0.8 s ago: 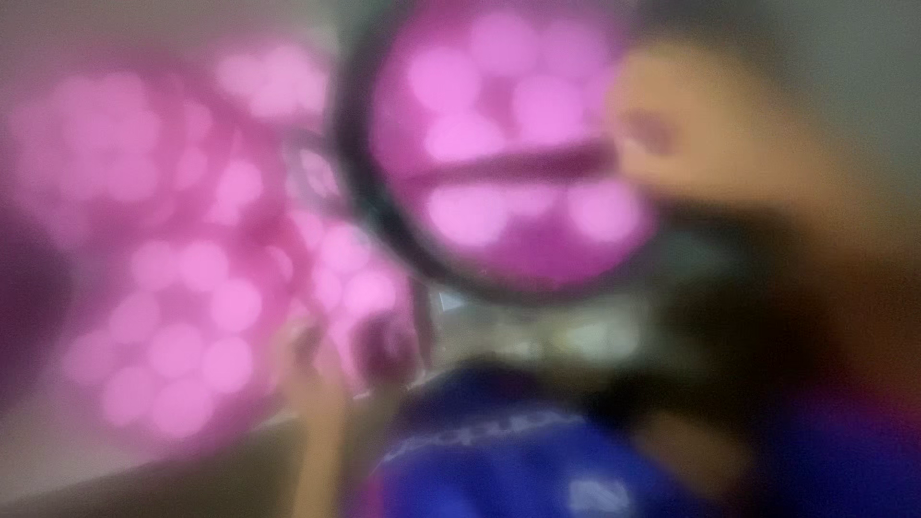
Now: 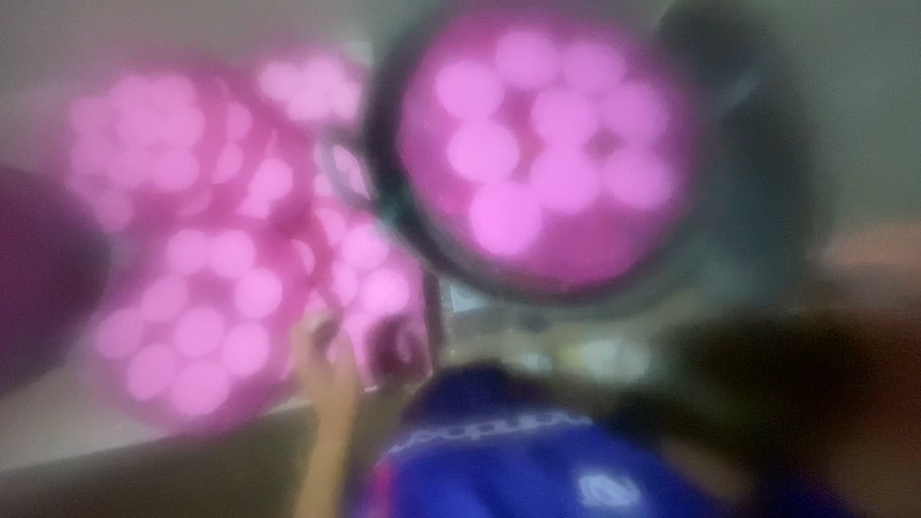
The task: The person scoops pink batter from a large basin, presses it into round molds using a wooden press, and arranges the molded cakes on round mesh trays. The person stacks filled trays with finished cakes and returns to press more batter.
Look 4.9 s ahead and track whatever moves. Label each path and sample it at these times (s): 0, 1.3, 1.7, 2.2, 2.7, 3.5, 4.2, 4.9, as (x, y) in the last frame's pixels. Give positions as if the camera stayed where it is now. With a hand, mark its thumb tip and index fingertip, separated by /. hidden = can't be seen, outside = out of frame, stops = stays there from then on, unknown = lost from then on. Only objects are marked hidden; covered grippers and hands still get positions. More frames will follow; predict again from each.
large domed metal lid: hidden hidden hidden hidden (686, 66) (562, 122) (561, 128) (551, 142)
left hand: (341, 331)/(330, 314) (353, 270)/(340, 251) (341, 313)/(326, 295) (361, 332)/(346, 315) (517, 322)/(539, 282) (457, 252)/(441, 210) (291, 335)/(269, 322) (271, 347)/(254, 333)
right hand: (677, 291)/(685, 287) (754, 107)/(748, 116) (773, 106)/(762, 114) (786, 94)/(771, 103) outside outside outside (560, 143)/(559, 131)

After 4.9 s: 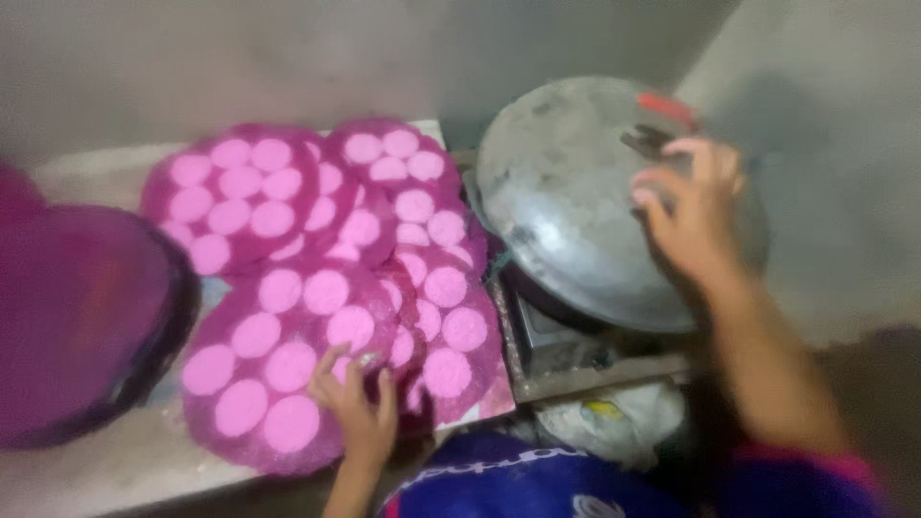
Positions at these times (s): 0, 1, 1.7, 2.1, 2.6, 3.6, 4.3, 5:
round mesh tray with dark rim: (75, 324) (75, 324) (75, 324) (75, 324) (92, 306) (72, 311) outside (103, 332)
left hand: (384, 374)/(371, 361) outside outside outside outside outside/(19, 355) outside outside/(26, 385)
right hand: (641, 200)/(641, 191) (585, 352)/(610, 332) (424, 353)/(440, 337) outside (158, 376)/(166, 375) (155, 355)/(131, 339) (51, 302)/(78, 271) (203, 328)/(222, 307)

